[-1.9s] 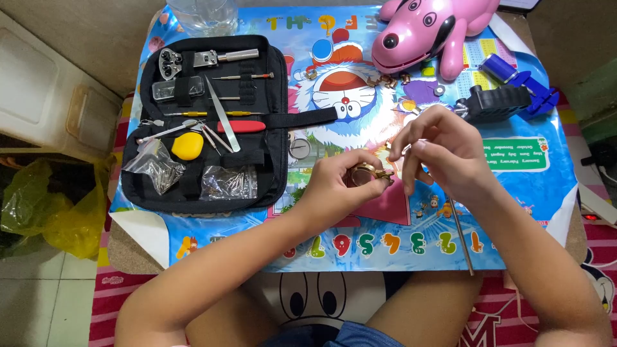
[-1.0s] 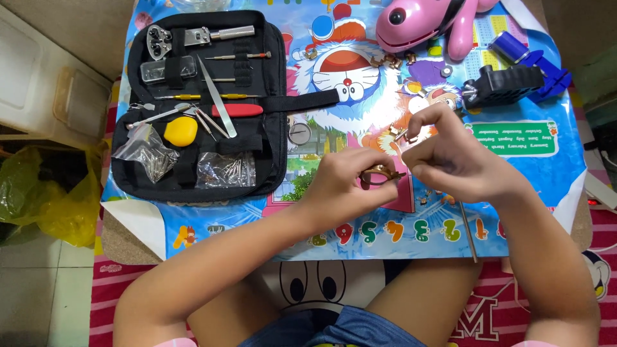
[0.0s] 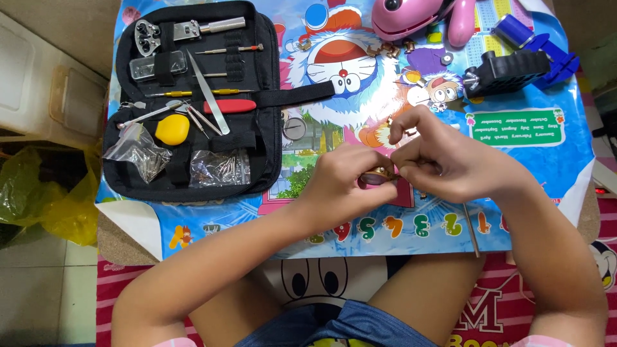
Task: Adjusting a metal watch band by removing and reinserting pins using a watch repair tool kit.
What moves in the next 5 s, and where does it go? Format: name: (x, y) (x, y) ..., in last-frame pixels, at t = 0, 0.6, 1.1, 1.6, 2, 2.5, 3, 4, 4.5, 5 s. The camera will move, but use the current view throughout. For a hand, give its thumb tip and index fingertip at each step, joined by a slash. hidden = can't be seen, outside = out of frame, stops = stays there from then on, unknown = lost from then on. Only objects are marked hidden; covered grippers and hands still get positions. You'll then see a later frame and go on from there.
gold metal watch: (377, 176) (376, 166) (358, 152) (362, 160) (366, 163) (363, 164) (360, 161) (357, 170) stops
left hand: (387, 186)/(388, 173) (387, 178)/(374, 174) (383, 164)/(379, 151) (380, 174)/(383, 161) (381, 179)/(383, 165) (378, 178)/(378, 165) (376, 174)/(376, 160) (368, 186)/(371, 172) (369, 190)/(360, 153) (371, 180)/(371, 164)
right hand: (410, 175)/(395, 142) (390, 161)/(393, 134) (388, 157)/(386, 139) (404, 149)/(394, 153) (393, 166)/(393, 155) (390, 161)/(389, 153) (385, 151)/(389, 151) (385, 167)/(379, 164) (385, 167)/(382, 162) (394, 161)/(390, 157)

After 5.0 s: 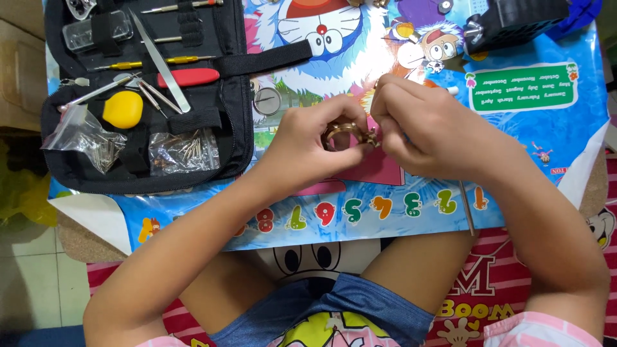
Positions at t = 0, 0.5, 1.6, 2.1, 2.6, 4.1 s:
gold metal watch: (343, 136) (333, 122) (359, 98) (355, 98) (358, 96) (349, 95)
left hand: (364, 150)/(363, 131) (359, 136)/(330, 101) (370, 108)/(361, 79) (384, 112)/(370, 87) (378, 104)/(375, 81) (375, 98)/(352, 77)
right hand: (390, 127)/(385, 123) (374, 113)/(379, 111) (403, 75)/(397, 78) (395, 70)/(397, 73) (404, 59)/(402, 68) (377, 64)/(389, 77)

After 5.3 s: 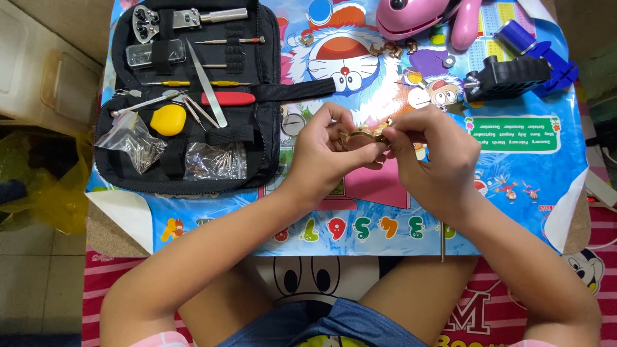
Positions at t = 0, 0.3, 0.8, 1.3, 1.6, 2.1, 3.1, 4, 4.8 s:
gold metal watch: (361, 140) (357, 140) (358, 146) (358, 153) (358, 153) (356, 154) (347, 143) (353, 130) (356, 125)
left hand: (379, 144)/(352, 128) (379, 147)/(348, 127) (376, 152)/(336, 142) (372, 169)/(335, 153) (372, 169)/(336, 155) (371, 169)/(336, 155) (363, 162)/(328, 139) (363, 140)/(330, 128) (364, 136)/(336, 125)
right hand: (393, 123)/(394, 130) (387, 125)/(392, 133) (391, 124)/(393, 135) (378, 140)/(385, 141) (377, 143)/(383, 146) (374, 144)/(381, 145) (375, 155)/(364, 141) (380, 146)/(378, 126) (383, 134)/(382, 117)

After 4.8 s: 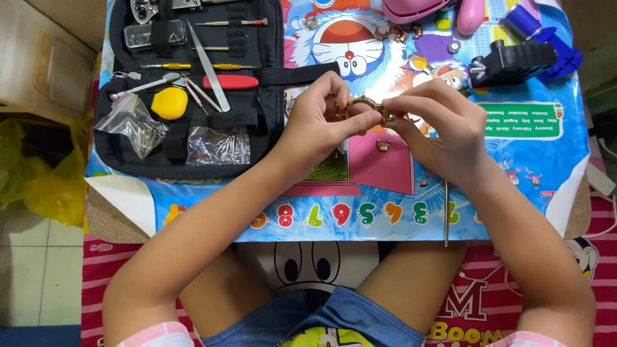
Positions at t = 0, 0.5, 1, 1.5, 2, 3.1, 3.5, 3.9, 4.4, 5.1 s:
gold metal watch: (363, 109) (366, 117) (372, 125) (369, 133) (367, 131) (360, 127) (363, 123) (372, 137) stops
small metal hammer: (446, 193) (446, 193) (446, 193) (446, 193) (472, 167) (417, 211) (415, 163) (448, 188) (432, 199) (419, 188)
left hand: (372, 120)/(344, 108) (381, 128)/(353, 115) (377, 142)/(348, 128) (383, 147)/(362, 141) (384, 140)/(371, 130) (385, 137)/(348, 128) (384, 136)/(369, 129) (385, 146)/(372, 137) (381, 150)/(369, 134) (378, 146)/(364, 133)
right hand: (389, 119)/(389, 102) (407, 104)/(399, 89) (466, 215)/(433, 199) (461, 206)/(449, 195) (470, 173)/(478, 165) (441, 219)/(429, 191) (427, 167)/(426, 134) (453, 190)/(460, 179) (435, 199)/(435, 172) (433, 197)/(427, 163)

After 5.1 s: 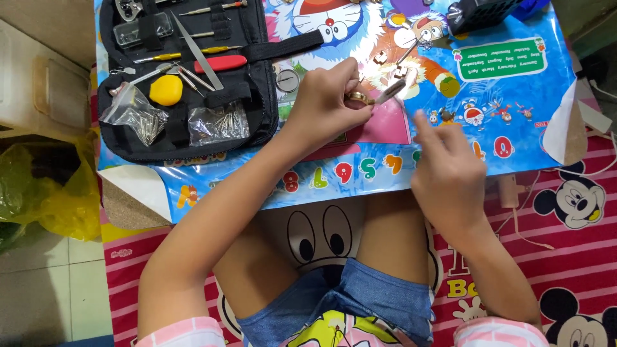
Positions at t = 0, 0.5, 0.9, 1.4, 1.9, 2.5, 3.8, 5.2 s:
gold metal watch: (358, 97) (359, 99) (356, 100) (353, 78) (339, 71) (357, 79) (367, 80) (367, 70)
small metal hammer: (407, 111) (418, 100) (400, 110) (433, 73) (406, 51) (426, 42) (429, 34) (426, 36)
left hand: (369, 106)/(354, 94) (371, 109)/(354, 97) (369, 109)/(355, 98) (367, 86)/(328, 81) (360, 75)/(326, 77) (366, 90)/(329, 77) (375, 93)/(344, 85) (366, 84)/(335, 89)
right hand: (430, 146)/(417, 112) (437, 137)/(429, 103) (430, 143)/(414, 114) (425, 95)/(439, 74) (377, 73)/(378, 64) (389, 77)/(388, 76) (394, 75)/(395, 73) (392, 74)/(391, 66)

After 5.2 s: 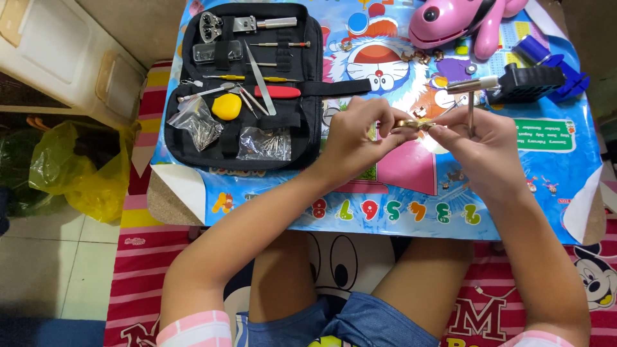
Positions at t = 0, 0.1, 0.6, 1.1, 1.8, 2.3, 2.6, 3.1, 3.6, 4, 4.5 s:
gold metal watch: (413, 124) (412, 127) (409, 134) (412, 133) (420, 120) (423, 121) (424, 123) (421, 118) (422, 127) (426, 134) (417, 133)
small metal hammer: (471, 106) (467, 110) (465, 120) (460, 120) (482, 99) (475, 93) (475, 94) (468, 92) (451, 99) stops
left hand: (412, 137)/(384, 137) (410, 138)/(385, 140) (398, 137)/(411, 132) (413, 147)/(400, 134) (391, 124)/(379, 84) (398, 121)/(379, 87) (394, 130)/(376, 106) (393, 122)/(359, 104) (399, 126)/(368, 105) (411, 144)/(392, 116) (400, 132)/(389, 114)
right hand: (433, 131)/(434, 123) (430, 132)/(434, 124) (430, 140)/(431, 129) (432, 139)/(431, 132) (448, 118)/(447, 115) (453, 113)/(445, 111) (452, 116)/(446, 111) (449, 113)/(443, 110) (446, 118)/(435, 118) (448, 120)/(433, 122) (448, 121)/(433, 126)

